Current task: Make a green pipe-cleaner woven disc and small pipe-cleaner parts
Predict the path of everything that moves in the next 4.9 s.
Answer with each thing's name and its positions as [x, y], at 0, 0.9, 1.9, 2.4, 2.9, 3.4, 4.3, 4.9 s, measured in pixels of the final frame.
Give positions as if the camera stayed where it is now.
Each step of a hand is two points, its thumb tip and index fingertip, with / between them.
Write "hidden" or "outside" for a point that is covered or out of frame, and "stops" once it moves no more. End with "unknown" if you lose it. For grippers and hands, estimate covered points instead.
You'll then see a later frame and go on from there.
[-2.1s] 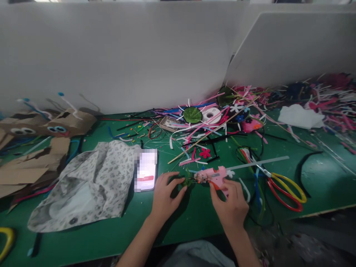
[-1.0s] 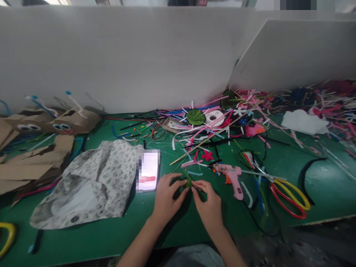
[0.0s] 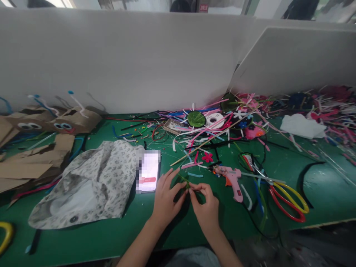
small green pipe-cleaner piece: [186, 183] [184, 184] [182, 191] [190, 187] [188, 188] [191, 191] [194, 187] [193, 187]
left hand: [183, 189]/[186, 185] [182, 190]/[185, 186] [179, 206]/[179, 187] [171, 217]/[172, 202] [174, 205]/[179, 198] [187, 193]/[189, 187] [188, 194]/[190, 186] [193, 205]/[192, 189]
right hand: [193, 191]/[196, 190] [187, 187]/[186, 184] [183, 190]/[181, 188] [192, 190]/[187, 186] [191, 186]/[184, 186] [196, 189]/[188, 191] [196, 190]/[196, 181] [198, 188]/[194, 182]

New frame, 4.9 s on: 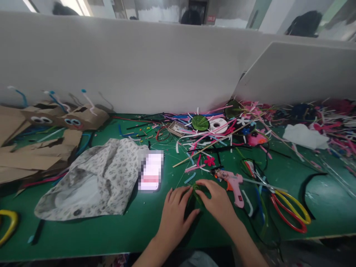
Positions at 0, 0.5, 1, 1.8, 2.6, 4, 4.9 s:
pink hot glue gun: [232, 179] [232, 179] [232, 179] [232, 179] [232, 179] [238, 179] [229, 200]
left hand: [195, 207]/[194, 190] [190, 203]/[193, 188] [195, 191]/[201, 182] [196, 192]/[202, 185] [196, 192]/[201, 185] [197, 196]/[201, 186] [194, 194]/[202, 186]
right hand: [200, 190]/[196, 184] [200, 194]/[196, 185] [202, 195]/[199, 185] [203, 198]/[201, 199] [207, 200]/[207, 199] [235, 183]/[243, 188] [227, 208]/[235, 219]

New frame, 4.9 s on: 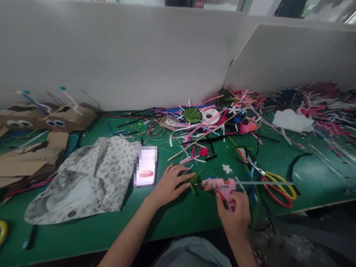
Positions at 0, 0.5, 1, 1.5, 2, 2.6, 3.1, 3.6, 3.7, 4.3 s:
pink hot glue gun: [222, 186] [222, 187] [222, 186] [228, 186] [226, 185] [225, 174] stops
right hand: [220, 193]/[228, 203] [220, 194]/[226, 204] [220, 194]/[226, 205] [224, 193]/[231, 204] [224, 191]/[231, 205] [217, 185]/[222, 185] [199, 191]/[197, 193] [207, 188]/[201, 187] [207, 187]/[202, 186] [206, 183]/[200, 183]

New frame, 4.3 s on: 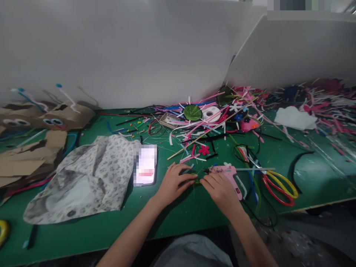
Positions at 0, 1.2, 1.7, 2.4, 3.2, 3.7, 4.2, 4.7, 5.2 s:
small green pipe-cleaner piece: [197, 180] [197, 181] [197, 181] [196, 180] [197, 181] [197, 179] [198, 179] [201, 180] [191, 184]
left hand: [192, 182]/[197, 177] [193, 181]/[197, 177] [193, 181]/[196, 177] [193, 181]/[197, 177] [192, 181]/[197, 177] [194, 182]/[197, 177] [196, 182]/[197, 177] [196, 179]/[197, 177] [185, 183]/[187, 180]
right hand: [207, 182]/[200, 182] [205, 193]/[199, 192] [206, 187]/[202, 194] [202, 186]/[204, 195] [196, 187]/[201, 194] [198, 188]/[202, 194] [205, 189]/[202, 193] [210, 188]/[208, 194] [197, 194]/[197, 199]

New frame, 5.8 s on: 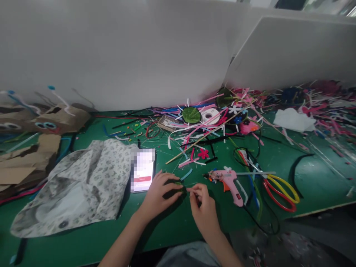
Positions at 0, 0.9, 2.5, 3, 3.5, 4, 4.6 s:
small green pipe-cleaner piece: [184, 190] [180, 189] [179, 194] [175, 189] [182, 193] [184, 196] [181, 192]
right hand: [193, 192]/[193, 190] [235, 210]/[243, 214] [184, 200]/[184, 204] unknown

